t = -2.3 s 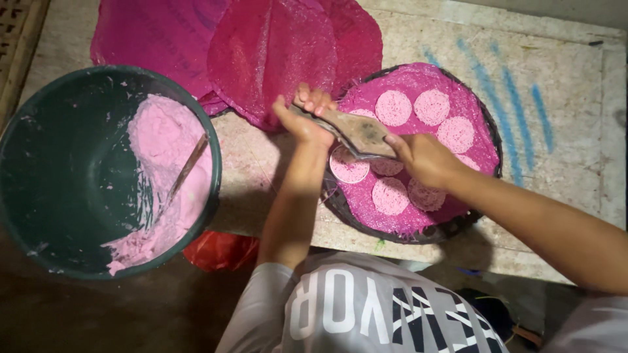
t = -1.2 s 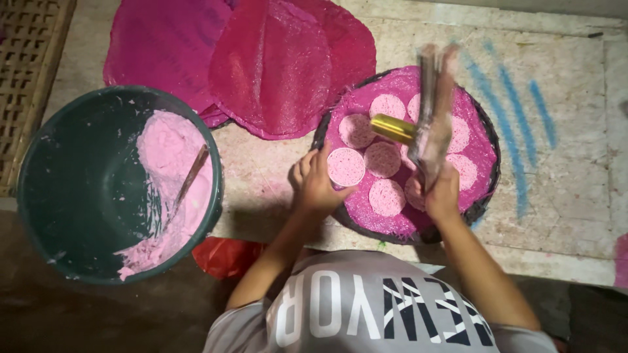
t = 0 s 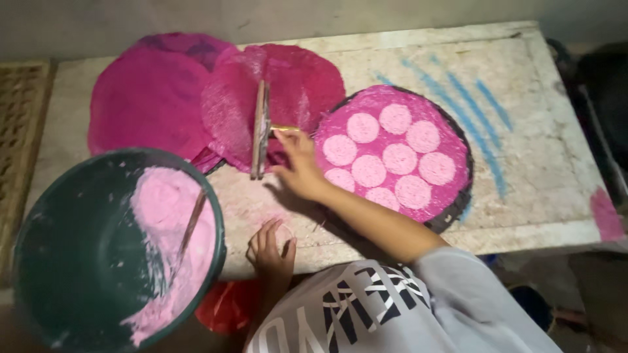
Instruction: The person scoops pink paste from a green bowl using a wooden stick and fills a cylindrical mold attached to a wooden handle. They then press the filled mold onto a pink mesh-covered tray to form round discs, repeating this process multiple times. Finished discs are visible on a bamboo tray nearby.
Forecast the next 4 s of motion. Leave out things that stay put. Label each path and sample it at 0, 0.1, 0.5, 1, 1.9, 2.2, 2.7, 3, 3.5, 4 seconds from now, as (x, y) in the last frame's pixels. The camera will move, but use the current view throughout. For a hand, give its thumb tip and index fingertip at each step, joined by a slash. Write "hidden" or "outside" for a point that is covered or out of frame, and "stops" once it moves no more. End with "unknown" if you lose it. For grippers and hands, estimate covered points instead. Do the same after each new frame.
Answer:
pink mesh sheet with paste discs: (391, 155) (391, 155) (391, 155) (398, 146) (405, 148) (479, 86) (494, 70) stops
round black tray with pink mesh cover: (392, 162) (392, 162) (392, 162) (392, 162) (392, 162) (392, 162) (392, 162) (391, 150) (382, 153) (385, 159)
thin white ring: (275, 240) (276, 237) (283, 222) stops
left hand: (295, 240)/(278, 219) (299, 227)/(289, 207) (325, 163)/(316, 151) (319, 141)/(314, 142) (356, 137)/(364, 114) (423, 74)/(435, 52) (449, 48)/(452, 33) (353, 117)/(342, 96) (350, 207)/(370, 204) (352, 219)/(355, 207)
right hand: (285, 165)/(285, 138) (340, 146)/(341, 121) (456, 141)/(461, 132) (464, 131)/(470, 128) (489, 111)/(489, 113) (587, 42)/(587, 43) (579, 47)/(600, 27) (482, 135)/(469, 137) (450, 184)/(443, 172) (450, 204)/(455, 185)

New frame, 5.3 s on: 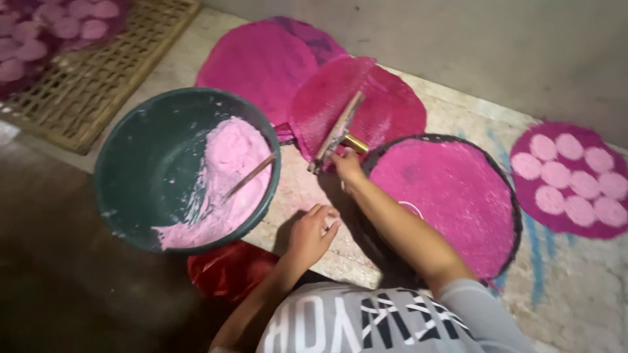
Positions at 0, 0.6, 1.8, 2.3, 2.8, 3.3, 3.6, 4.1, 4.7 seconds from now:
wooden press with brass cylinder: (339, 133) (352, 122) (286, 277) (208, 229) (138, 237) (153, 250) stops
wooden scooping stick: (249, 176) (249, 176) (249, 176) (237, 191) (224, 207) (254, 198) (247, 206) hidden hidden
left hand: (340, 224)/(337, 215) (326, 209)/(307, 180) (307, 289)/(310, 284) (222, 257)/(228, 250) (161, 235)/(147, 229) (174, 235)/(161, 228) stops
right hand: (332, 152)/(338, 147) (380, 163)/(359, 153) (485, 290)/(478, 266) (255, 161)/(227, 145) (225, 213)/(231, 196) (272, 196)/(258, 188) (257, 208)/(256, 199) (215, 224)/(214, 221) (203, 207)/(189, 193)

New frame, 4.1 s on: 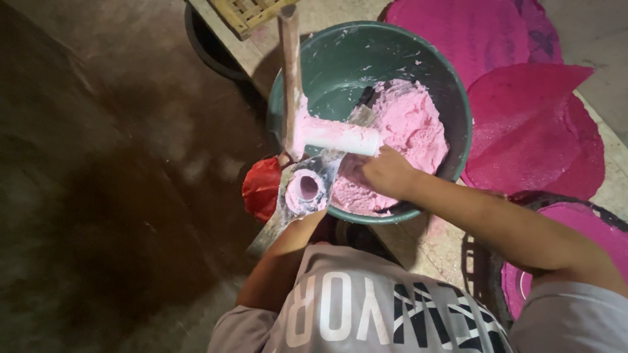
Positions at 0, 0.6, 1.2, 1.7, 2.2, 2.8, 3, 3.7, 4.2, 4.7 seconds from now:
wooden press with brass cylinder: (302, 175) (301, 176) (301, 178) (302, 173) (303, 174) (303, 177) (304, 179) (311, 147) (350, 155) (352, 154)
wooden scooping stick: hidden hidden (451, 191) (451, 191) (451, 191) (417, 182) (399, 189) (475, 186) (461, 189) (454, 195)
left hand: (331, 174)/(323, 160) (333, 173)/(323, 158) (335, 175)/(325, 159) (333, 182)/(323, 165) (335, 186)/(325, 168) (337, 188)/(326, 168) (337, 188)/(326, 168) (339, 150)/(322, 121) (368, 165)/(366, 143) (356, 175)/(359, 136)
right hand: (365, 181)/(364, 178) (372, 163)/(364, 141) (356, 182)/(357, 178) (398, 166)/(391, 155) (480, 182)/(468, 169) (435, 199)/(427, 179) (414, 197)/(412, 196) (491, 205)/(471, 186) (425, 187)/(406, 168) (427, 208)/(424, 193)

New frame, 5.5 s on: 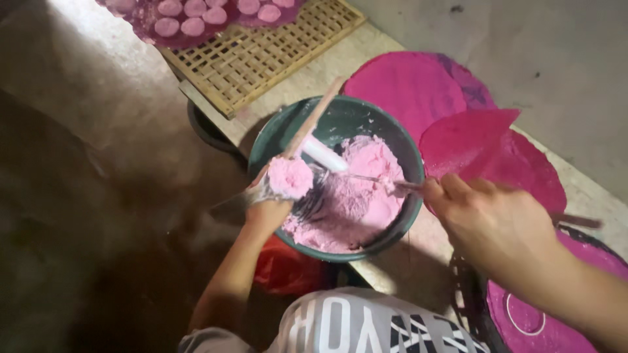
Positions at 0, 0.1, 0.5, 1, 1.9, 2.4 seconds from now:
wooden press with brass cylinder: (289, 174) (306, 180) (312, 178) (286, 146) (369, 182) (498, 306)
wooden scooping stick: (456, 196) (442, 183) (417, 196) (352, 222) (401, 210) (401, 210)
left hand: (303, 183)/(300, 162) (313, 186)/(311, 169) (318, 190)/(312, 172) (301, 141)/(281, 121) (364, 215)/(372, 211) (478, 285)/(485, 278)
right hand: (445, 214)/(421, 192) (445, 204)/(422, 184) (393, 208)/(378, 193) (363, 219)/(351, 193) (452, 195)/(441, 138) outside/(594, 348)

